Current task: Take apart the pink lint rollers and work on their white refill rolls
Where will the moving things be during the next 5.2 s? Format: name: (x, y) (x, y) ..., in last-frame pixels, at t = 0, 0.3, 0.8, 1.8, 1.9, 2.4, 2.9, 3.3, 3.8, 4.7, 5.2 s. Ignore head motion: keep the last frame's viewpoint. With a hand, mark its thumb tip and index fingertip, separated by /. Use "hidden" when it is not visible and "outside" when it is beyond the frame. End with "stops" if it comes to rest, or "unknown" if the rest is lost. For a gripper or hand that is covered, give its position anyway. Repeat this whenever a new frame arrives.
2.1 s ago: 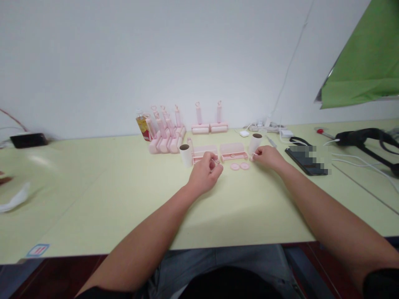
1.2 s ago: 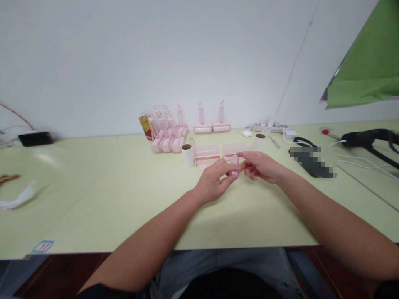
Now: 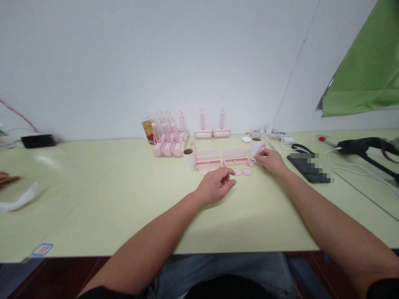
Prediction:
pink lint roller body with clear handle: (222, 127) (222, 127) (222, 127) (222, 127) (222, 127) (222, 127) (222, 127) (222, 127) (220, 127) (234, 104) (263, 91)
translucent pink roller cover: (222, 135) (222, 135) (222, 135) (222, 135) (222, 135) (222, 135) (222, 135) (222, 135) (218, 137) (231, 118) (257, 109)
white refill roll with pink end plugs: (222, 134) (222, 134) (222, 134) (222, 134) (222, 134) (222, 134) (222, 134) (222, 134) (218, 136) (231, 116) (258, 107)
pink handle cap with hanging loop: (223, 110) (223, 110) (223, 110) (223, 110) (223, 110) (223, 110) (223, 110) (223, 110) (223, 114) (239, 78) (277, 45)
left hand: (234, 182)/(235, 176) (234, 182)/(235, 179) (233, 181)/(233, 182) (196, 170)/(183, 158) (197, 171)/(185, 160) (198, 171)/(186, 159) (194, 174)/(182, 158) (197, 163)/(192, 162) (225, 188)/(221, 183) (221, 174)/(215, 171) (238, 175)/(235, 173)
right hand: (256, 157)/(259, 158) (256, 158)/(259, 159) (255, 161)/(258, 159) (254, 165)/(253, 160) (253, 165)/(252, 161) (250, 164)/(251, 159) (258, 139)/(259, 133) (217, 128)/(215, 120) (216, 132)/(217, 125) (233, 104)/(233, 94) (264, 89)/(261, 72)

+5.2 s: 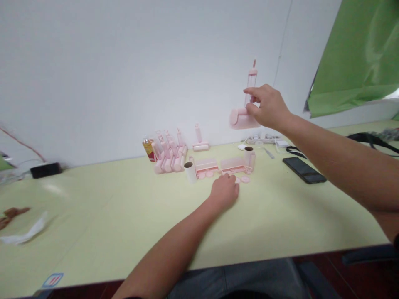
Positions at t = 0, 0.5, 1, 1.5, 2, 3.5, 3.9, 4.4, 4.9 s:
pink lint roller body with clear handle: (248, 106) (276, 104) (286, 108) (279, 115) (288, 114) (226, 169) (224, 167) (222, 178) (252, 154)
translucent pink roller cover: (246, 122) (270, 122) (280, 126) (274, 132) (282, 132) (224, 184) (220, 180) (209, 189) (211, 179)
white refill roll with pink end plugs: (246, 120) (269, 120) (277, 125) (271, 131) (278, 132) (224, 183) (220, 179) (212, 187) (242, 158)
pink handle cap with hanging loop: (254, 68) (289, 60) (300, 64) (292, 74) (304, 71) (231, 143) (232, 144) (246, 164) (284, 146)
round pink end plug: (238, 180) (235, 176) (233, 171) (231, 167) (231, 167) hidden hidden hidden hidden
left hand: (237, 184)/(234, 182) (253, 180)/(247, 177) (248, 172)/(240, 171) (264, 177)/(258, 176) (263, 168)/(257, 167) (206, 181)/(200, 185) (219, 190)/(218, 172) (211, 175)/(214, 171) (209, 191)/(208, 175)
right hand: (248, 105)/(244, 91) (277, 103)/(272, 90) (289, 108)/(284, 92) (282, 115)/(277, 101) (291, 115)/(285, 100) (230, 169)/(222, 161) (228, 167)/(222, 158) (221, 187)/(216, 170) (251, 156)/(253, 145)

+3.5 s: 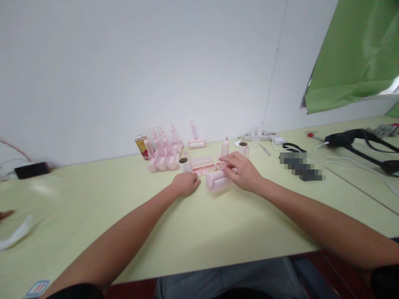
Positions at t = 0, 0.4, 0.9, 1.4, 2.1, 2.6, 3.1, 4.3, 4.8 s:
pink lint roller body with clear handle: (221, 168) (220, 166) (217, 178) (248, 152) (241, 159) (238, 162) (225, 181) (225, 177) (224, 177)
translucent pink roller cover: (219, 184) (214, 180) (201, 191) (205, 180) (209, 176) (203, 176) stops
white refill roll with pink end plugs: (219, 182) (216, 178) (206, 187) (237, 156) (230, 166) (228, 170) (218, 195) (213, 187) (213, 187)
white refill roll with cardboard core: (185, 166) (185, 166) (185, 166) (185, 166) (185, 166) (185, 166) (185, 166) (186, 165) (181, 156)
pink handle cap with hanging loop: (226, 141) (228, 142) (242, 163) (280, 144) (271, 146) (266, 148) (241, 159) (247, 160) (246, 160)
left hand: (201, 180)/(195, 184) (214, 190)/(214, 171) (205, 174)/(210, 170) (204, 191)/(203, 175) (200, 173)/(199, 169) (190, 167)/(187, 161) (186, 166)/(183, 160) (191, 163)/(183, 160) (184, 152)/(180, 147)
right hand: (226, 168)/(217, 160) (223, 166)/(218, 157) (216, 187)/(211, 169) (247, 154)/(249, 143) (240, 162)/(239, 151) (237, 166)/(236, 156) (225, 186)/(218, 178) (222, 182)/(219, 172) (222, 183)/(218, 173)

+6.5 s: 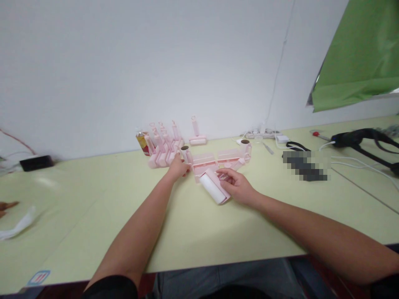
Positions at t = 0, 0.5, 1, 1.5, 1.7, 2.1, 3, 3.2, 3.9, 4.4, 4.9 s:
pink lint roller body with clear handle: (223, 177) (223, 177) (223, 177) (222, 177) (214, 178) (216, 200) (214, 196) (214, 193) (219, 199) (217, 196) (203, 184)
white refill roll with pink end plugs: (213, 189) (212, 189) (213, 187) (210, 183) (200, 181) (202, 192) (200, 187) (201, 186) (205, 198) (205, 192) (188, 181)
pink handle cap with hanging loop: (244, 159) (244, 159) (244, 159) (247, 162) (241, 172) (244, 219) (239, 217) (244, 206) (255, 209) (252, 208) (226, 187)
left hand: (192, 166)/(180, 152) (192, 169)/(183, 155) (190, 164)/(182, 155) (215, 176)/(207, 168) (208, 174)/(200, 165) (213, 190)/(213, 183) (210, 179)/(211, 175) (210, 179)/(207, 170) (217, 192)/(217, 180) (214, 187)/(211, 176) (199, 172)/(195, 167)
right hand: (221, 184)/(216, 173) (221, 183)/(216, 174) (221, 183)/(216, 173) (221, 183)/(218, 167) (219, 190)/(217, 167) (226, 178)/(223, 174) (217, 189)/(215, 185) (216, 196)/(216, 197) (219, 202)/(227, 207) (217, 196)/(221, 200) (220, 187)/(226, 195)

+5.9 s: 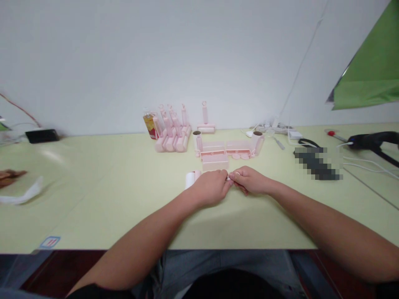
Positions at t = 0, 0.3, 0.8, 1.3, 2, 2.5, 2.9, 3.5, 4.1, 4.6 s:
pink lint roller body with clear handle: (198, 176) (198, 176) (193, 176) (192, 176) (190, 181) (190, 182) (191, 183) (213, 200) stops
white refill roll with pink end plugs: (190, 180) (189, 180) (185, 179) (184, 179) (183, 185) (184, 187) (185, 187) (200, 202) (215, 178) (214, 178)
pink handle cap with hanging loop: (233, 177) (233, 177) (232, 179) (234, 179) (199, 157) (193, 165) stops
left hand: (234, 183)/(228, 183) (234, 184)/(228, 182) (232, 186)/(228, 184) (234, 187)/(230, 183) (229, 192)/(223, 184) (226, 195)/(222, 187) (226, 193)/(225, 185) (225, 177)/(223, 178) (224, 179)/(221, 178) (226, 180)/(225, 178)
right hand: (228, 176)/(239, 187) (228, 177)/(237, 188) (227, 179)/(236, 190) (228, 181)/(237, 190) (201, 160)/(212, 162) (193, 169)/(197, 163) (193, 158)/(199, 160) unknown

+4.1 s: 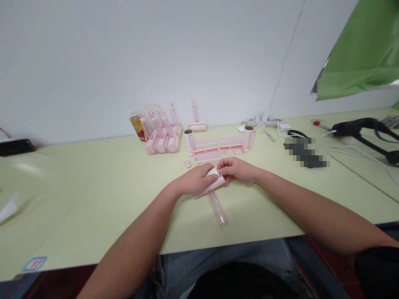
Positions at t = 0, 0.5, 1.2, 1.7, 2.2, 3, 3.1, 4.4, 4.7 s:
pink lint roller body with clear handle: (213, 194) (212, 197) (216, 198) (218, 196) (221, 196) (244, 182) (248, 178) (252, 161) (252, 161)
white refill roll with pink end plugs: (210, 176) (210, 176) (213, 178) (213, 176) (211, 176) (207, 166) (207, 168) (208, 159) (208, 158)
left hand: (219, 176)/(216, 176) (221, 177)/(220, 176) (224, 179)/(222, 177) (220, 174)/(222, 170) (217, 165)/(218, 165) (208, 157)/(199, 153) (210, 159)/(201, 155) (202, 149)/(195, 149) (201, 149)/(195, 150)
right hand: (218, 174)/(219, 171) (218, 179)/(219, 173) (223, 180)/(224, 172) (225, 178)/(223, 171) (224, 176)/(225, 171) (247, 166)/(236, 168) (247, 161)/(235, 161) (222, 170)/(211, 160) (222, 166)/(212, 159)

